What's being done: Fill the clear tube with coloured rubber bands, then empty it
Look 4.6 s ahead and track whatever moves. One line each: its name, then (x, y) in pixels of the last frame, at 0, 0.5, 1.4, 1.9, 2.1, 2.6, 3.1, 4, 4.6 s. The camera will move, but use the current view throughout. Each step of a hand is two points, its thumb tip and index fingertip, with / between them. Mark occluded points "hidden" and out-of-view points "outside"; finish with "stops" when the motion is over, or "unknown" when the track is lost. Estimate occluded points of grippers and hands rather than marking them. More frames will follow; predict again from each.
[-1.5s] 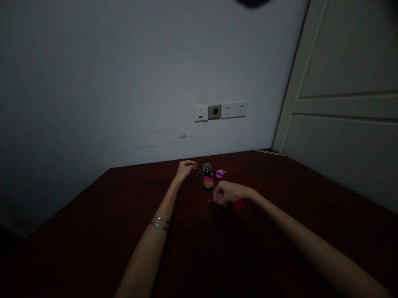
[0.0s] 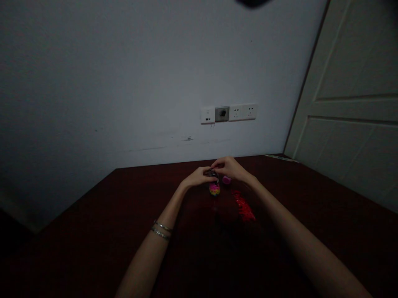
bunch of black rubber bands: hidden hidden hidden hidden hidden (237, 218) (231, 215) (213, 169) (212, 169)
left hand: (217, 181)/(220, 172) (216, 181)/(218, 173) (215, 184)/(216, 167) (238, 194)/(238, 193) (240, 221)/(237, 218) (239, 221)/(238, 218) (230, 217)/(232, 219) (210, 170)/(212, 172) (210, 168)/(213, 169)
right hand: (214, 170)/(211, 170) (216, 170)/(215, 174) (230, 177)/(227, 176) (248, 187)/(245, 185) (248, 190)/(245, 189) (250, 188)/(245, 188) (251, 187)/(247, 187) (253, 187)/(249, 186) (249, 189)/(244, 188)

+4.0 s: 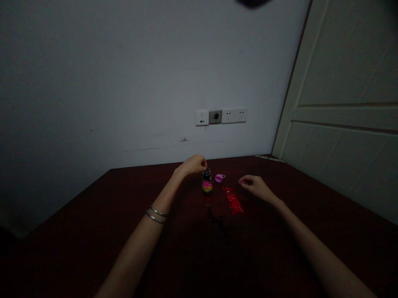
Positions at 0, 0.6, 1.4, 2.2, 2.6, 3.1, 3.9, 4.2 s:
bunch of black rubber bands: hidden hidden hidden (219, 222) (218, 221) (213, 174) (206, 169) (206, 170)
left hand: (204, 169)/(205, 171) (204, 167)/(206, 168) (194, 179)/(195, 180) (192, 182)/(195, 182) stops
right hand: (242, 184)/(239, 184) (239, 186)/(235, 185) (230, 240)/(213, 218) (226, 222)/(219, 224) (226, 222)/(220, 225) (216, 176)/(214, 176) (209, 170)/(206, 171) (208, 170)/(206, 169)

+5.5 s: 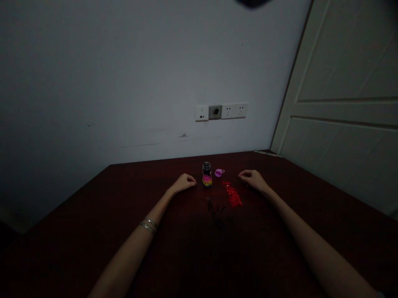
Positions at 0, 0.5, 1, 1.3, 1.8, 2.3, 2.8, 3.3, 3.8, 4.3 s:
bunch of black rubber bands: (210, 204) (210, 204) (210, 204) (208, 195) (206, 157) (207, 163) (207, 159) hidden hidden hidden
left hand: (195, 184)/(197, 185) (210, 211)/(215, 203) (208, 205)/(209, 208) (207, 195)/(209, 197) (205, 158)/(206, 158) (206, 162)/(207, 163) (204, 159)/(206, 158) (191, 168)/(194, 166) (189, 177)/(192, 174) (192, 181)/(195, 180)
right hand: (241, 177)/(239, 177) (239, 179)/(238, 179) (239, 179)/(237, 179) (239, 180)/(237, 180) (239, 180)/(237, 180) (239, 180)/(236, 181) (238, 179)/(236, 180) (223, 200)/(217, 199) (207, 208)/(204, 205) (208, 203)/(207, 204)

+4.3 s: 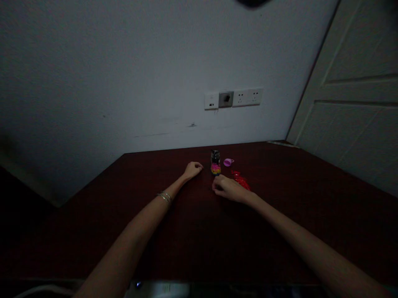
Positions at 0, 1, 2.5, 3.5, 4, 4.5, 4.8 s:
bunch of black rubber bands: hidden (223, 194) (225, 157) (215, 153) hidden hidden hidden
left hand: (200, 169)/(203, 169) (201, 171)/(204, 169) (198, 164)/(203, 154) (223, 164)/(220, 159) stops
right hand: (216, 190)/(215, 191) (228, 204)/(222, 194) (225, 155)/(227, 156) (214, 152)/(214, 153) (211, 147)/(217, 156) (209, 142)/(215, 154) (212, 136)/(215, 149)

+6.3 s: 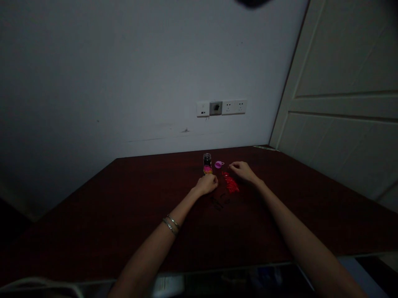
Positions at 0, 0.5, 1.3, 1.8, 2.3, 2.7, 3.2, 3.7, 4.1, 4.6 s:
bunch of black rubber bands: hidden (224, 196) (226, 199) (210, 159) (206, 152) (207, 155) hidden hidden hidden hidden
left hand: (216, 184)/(217, 185) (223, 197)/(222, 197) (224, 201)/(224, 201) (210, 162)/(211, 163) (204, 153)/(206, 154) stops
right hand: (230, 167)/(228, 170) (231, 167)/(229, 170) (231, 167)/(230, 172) (230, 167)/(229, 171) (230, 168)/(228, 171) (229, 168)/(228, 171) (230, 168)/(228, 171) (216, 184)/(212, 183) (216, 210)/(208, 198) (218, 209)/(213, 204)

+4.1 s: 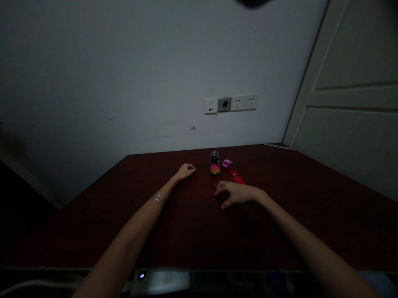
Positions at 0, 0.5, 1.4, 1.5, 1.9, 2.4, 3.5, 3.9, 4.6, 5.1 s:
bunch of black rubber bands: (222, 201) (222, 202) (222, 202) (223, 202) (222, 196) (215, 146) (215, 151) hidden hidden hidden
left hand: (195, 170)/(196, 171) (194, 170)/(195, 172) (193, 170)/(195, 173) (193, 170)/(195, 173) (193, 170)/(195, 172) (193, 170)/(195, 172) (193, 170)/(195, 172) (200, 167)/(202, 156) (221, 167)/(220, 162) (221, 168)/(219, 164)
right hand: (223, 210)/(215, 197) (226, 208)/(220, 203) (228, 204)/(223, 204) (228, 204)/(224, 204) (225, 197)/(221, 196) (216, 146)/(214, 146) (216, 150)/(214, 150) (221, 152)/(216, 152) (221, 163)/(219, 166) (215, 164)/(217, 165)

